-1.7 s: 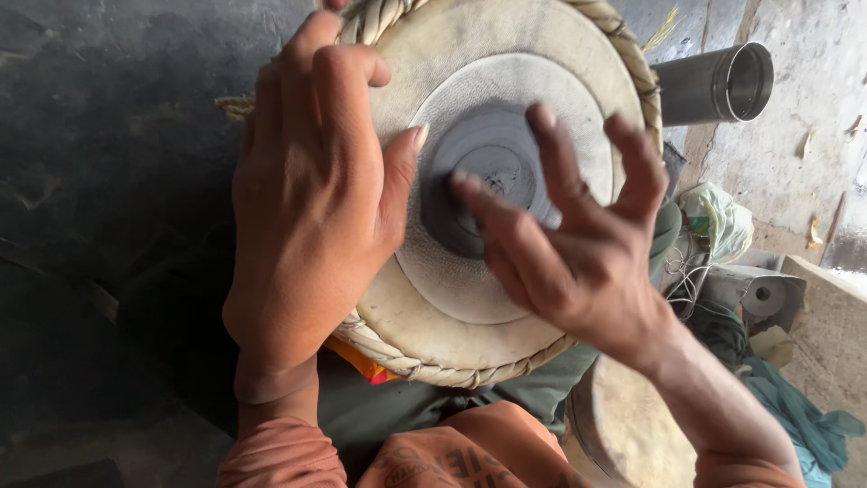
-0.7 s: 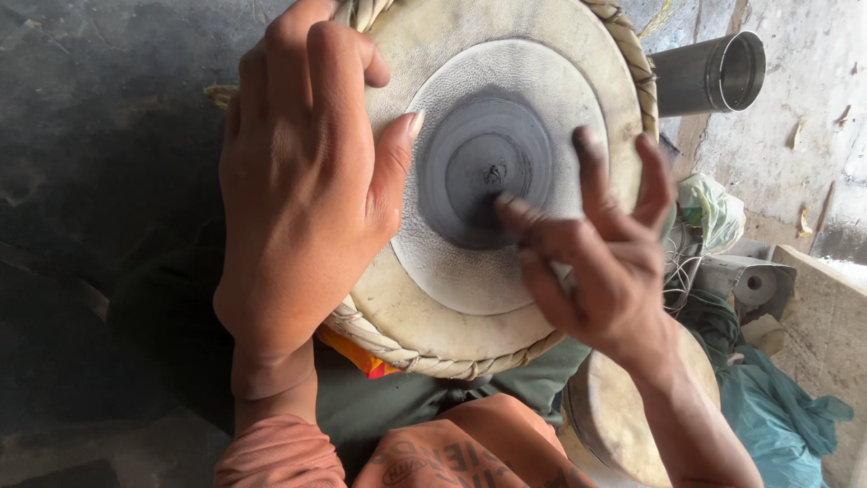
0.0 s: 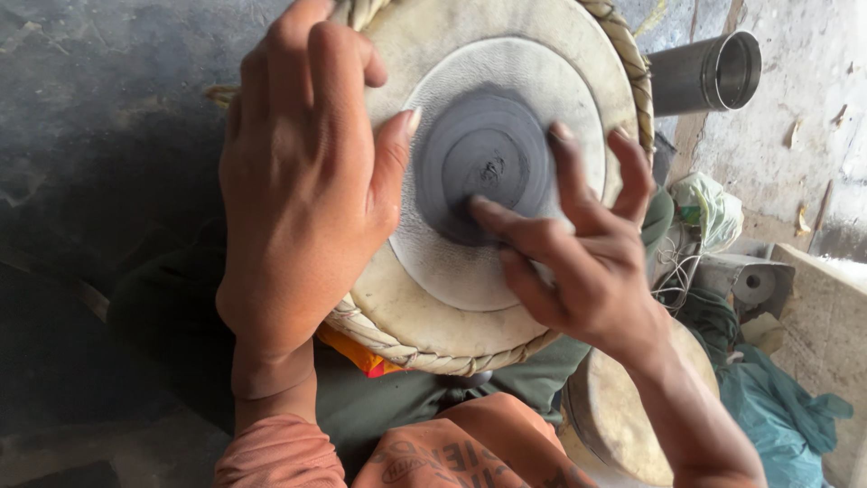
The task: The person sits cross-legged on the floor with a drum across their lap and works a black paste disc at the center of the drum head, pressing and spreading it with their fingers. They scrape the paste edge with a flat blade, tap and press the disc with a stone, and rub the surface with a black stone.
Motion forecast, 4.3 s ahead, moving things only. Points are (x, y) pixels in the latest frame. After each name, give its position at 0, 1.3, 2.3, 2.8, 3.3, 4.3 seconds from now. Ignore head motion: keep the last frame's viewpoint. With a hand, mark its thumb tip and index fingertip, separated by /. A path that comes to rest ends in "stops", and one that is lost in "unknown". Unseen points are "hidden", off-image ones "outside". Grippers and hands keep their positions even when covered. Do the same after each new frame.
left hand: (403, 118)/(360, 86) (261, 99)/(188, 78) (409, 104)/(362, 35) (402, 103)/(352, 50) (402, 103)/(356, 48) (404, 100)/(358, 44)
right hand: (512, 242)/(489, 207) (655, 159)/(697, 109) (530, 256)/(518, 225) (542, 221)/(528, 191) (536, 211)/(516, 170) (506, 255)/(482, 220)

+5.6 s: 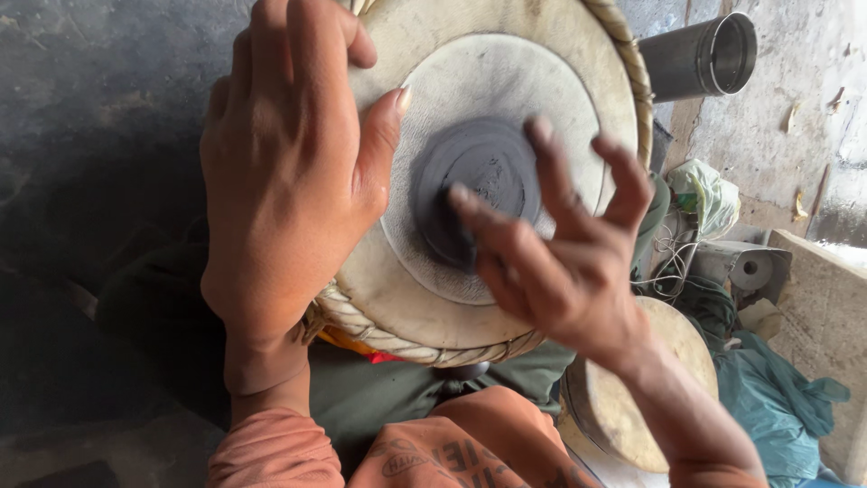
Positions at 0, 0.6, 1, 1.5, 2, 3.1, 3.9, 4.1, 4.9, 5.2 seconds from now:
drum with black paste disc: (477, 165) (475, 163) (478, 166) (475, 166) (462, 158) (494, 166) (505, 169) stops
left hand: (391, 102)/(347, 54) (398, 99)/(352, 57) (393, 99)/(344, 64) (401, 96)/(348, 62) (330, 101)/(269, 67) (397, 127)/(334, 15) (393, 117)/(342, 22) (388, 117)/(341, 24) (397, 120)/(352, 32) (396, 124)/(358, 32)
right hand: (494, 233)/(469, 194) (505, 237)/(477, 209) (526, 238)/(513, 209) (531, 206)/(522, 164) (631, 214)/(628, 161) (538, 253)/(536, 218) (507, 255)/(493, 224) (517, 208)/(500, 172) (543, 224)/(532, 193) (512, 237)/(495, 207)

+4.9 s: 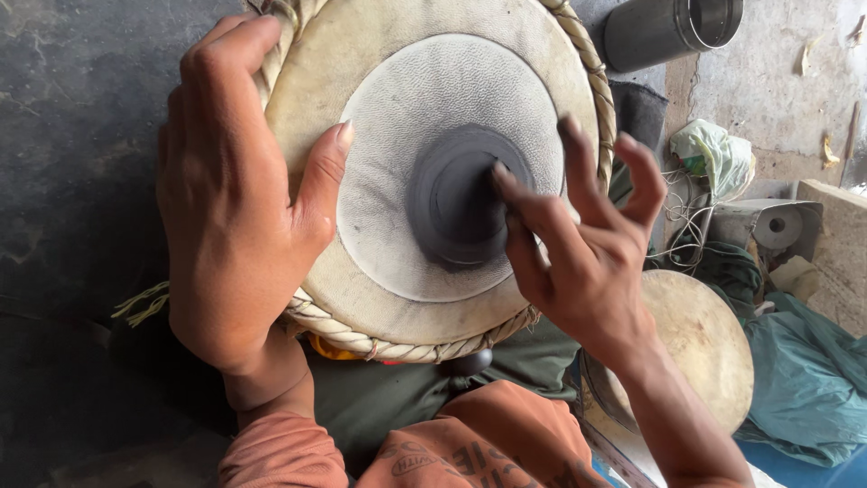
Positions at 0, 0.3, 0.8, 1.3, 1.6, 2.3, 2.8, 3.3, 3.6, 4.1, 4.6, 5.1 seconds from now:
drum with black paste disc: (433, 165) (437, 165) (442, 166) (423, 178) (416, 183) (395, 153) stops
flat flexible metal blade: hidden hidden hidden hidden hidden hidden (97, 322) (12, 279) (54, 399) (66, 392) (77, 385) (55, 451)
right hand: (519, 213)/(502, 183) (486, 231)/(461, 203) (516, 277)/(524, 212) (513, 319)/(517, 207) (603, 301)/(585, 163) (558, 224)/(599, 201) (574, 228)/(619, 220) (638, 210)/(691, 210) (622, 198)/(680, 187) (606, 204)/(660, 196) (605, 176)/(660, 163) (631, 184)/(692, 166)

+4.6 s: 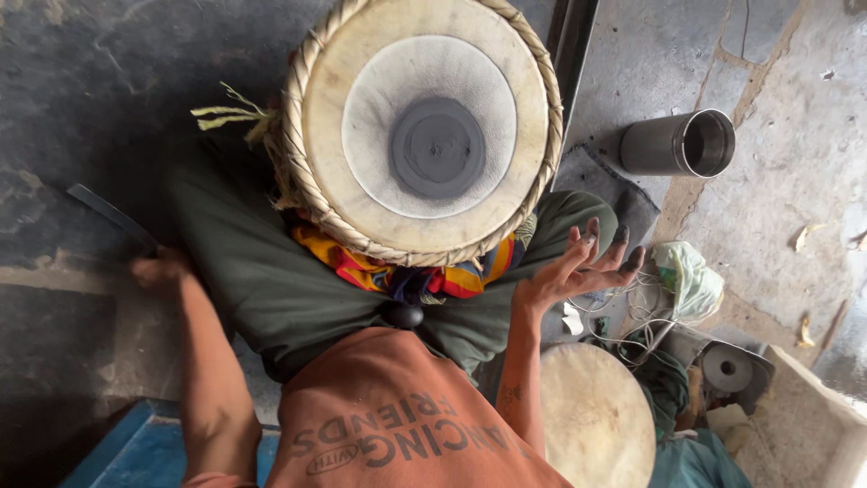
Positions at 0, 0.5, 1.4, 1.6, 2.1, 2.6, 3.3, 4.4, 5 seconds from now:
flat flexible metal blade: (115, 217) (77, 249) (501, 287) (509, 319) (519, 284) (539, 296) (577, 321) (493, 304) (368, 250)
left hand: (157, 233)/(123, 247) (123, 238)/(117, 235) (433, 306)/(408, 288) (431, 300)/(412, 298) (444, 267)/(424, 272) (448, 245)/(424, 245) (476, 251)/(454, 244) (432, 279)/(397, 274) (296, 236)/(274, 257)
right hand: (587, 244)/(639, 257) (600, 252)/(656, 261) (545, 278)/(535, 245) (502, 346)/(575, 262) (545, 311)/(591, 211) (566, 321)/(580, 196) (590, 356)/(575, 224) (601, 306)/(606, 284) (601, 243)/(610, 233)

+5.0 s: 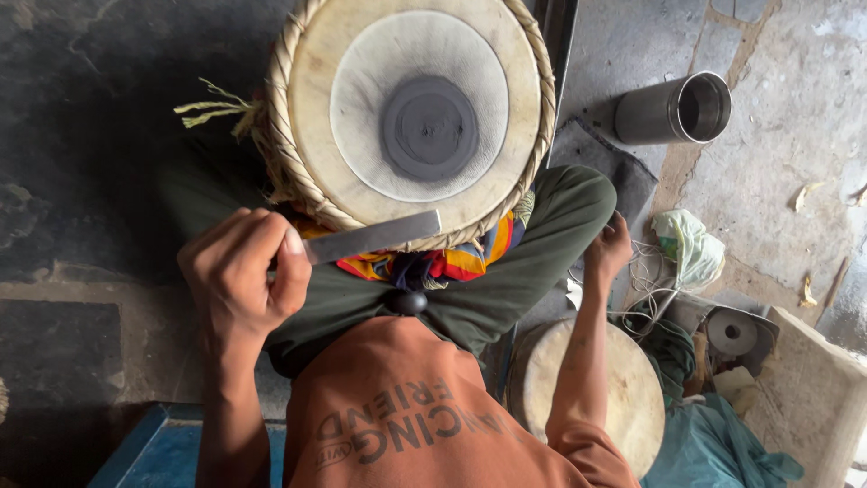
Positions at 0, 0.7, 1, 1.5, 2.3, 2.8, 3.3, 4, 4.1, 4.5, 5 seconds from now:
flat flexible metal blade: (366, 239) (400, 215) (405, 198) (461, 209) (466, 213) (466, 158) (466, 112) (438, 99) (436, 97) (435, 92) (431, 137)
left hand: (293, 231)/(273, 254) (327, 207)/(312, 232) (335, 196)/(324, 220) (386, 194)/(362, 216) (436, 251)/(447, 216) (375, 172)/(403, 149) (399, 114)/(411, 100) (355, 128)/(344, 134) (371, 130)/(353, 144) (379, 125)/(368, 135) (377, 170)/(366, 183)
right hand: (599, 218)/(607, 207) (591, 221)/(607, 223) (629, 221)/(633, 213) (567, 222)/(602, 192) (515, 230)/(515, 222) (536, 181)/(531, 159) (526, 163)/(523, 122) (495, 151)/(500, 127) (491, 149)/(496, 121) (491, 149)/(494, 115) (492, 176)/(487, 144)

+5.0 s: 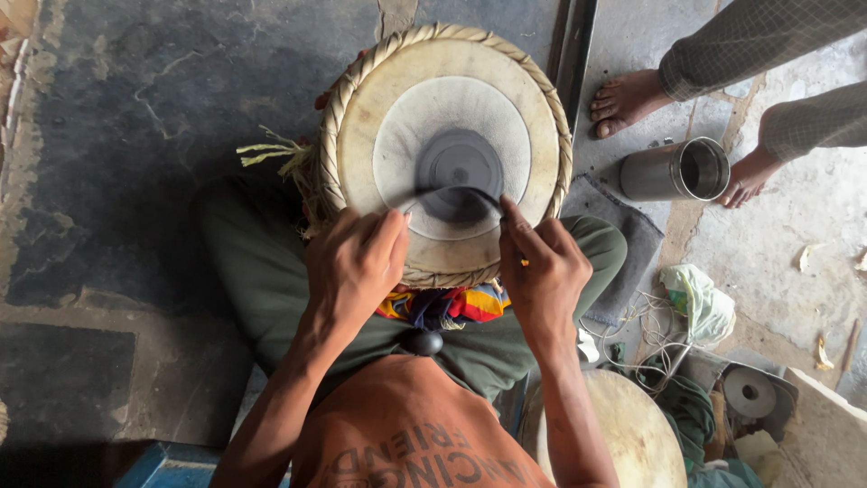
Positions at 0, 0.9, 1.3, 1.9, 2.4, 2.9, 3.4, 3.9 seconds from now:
flat flexible metal blade: (455, 187) (451, 186) (455, 173) (554, 169) (591, 189) (615, 207) (596, 208) (288, 91)
left hand: (405, 215)/(394, 226) (403, 216)/(393, 227) (406, 200)/(391, 215) (470, 247)/(455, 264) (497, 275)/(486, 283) (522, 301)/(507, 311) (511, 291)/(494, 311) (303, 212)/(306, 238)
right hand: (510, 225)/(507, 195) (504, 216)/(496, 185) (508, 205)/(500, 178) (544, 261)/(533, 236) (538, 254)/(515, 231) (600, 237)/(580, 216) (700, 278)/(684, 230) (644, 273)/(625, 264)

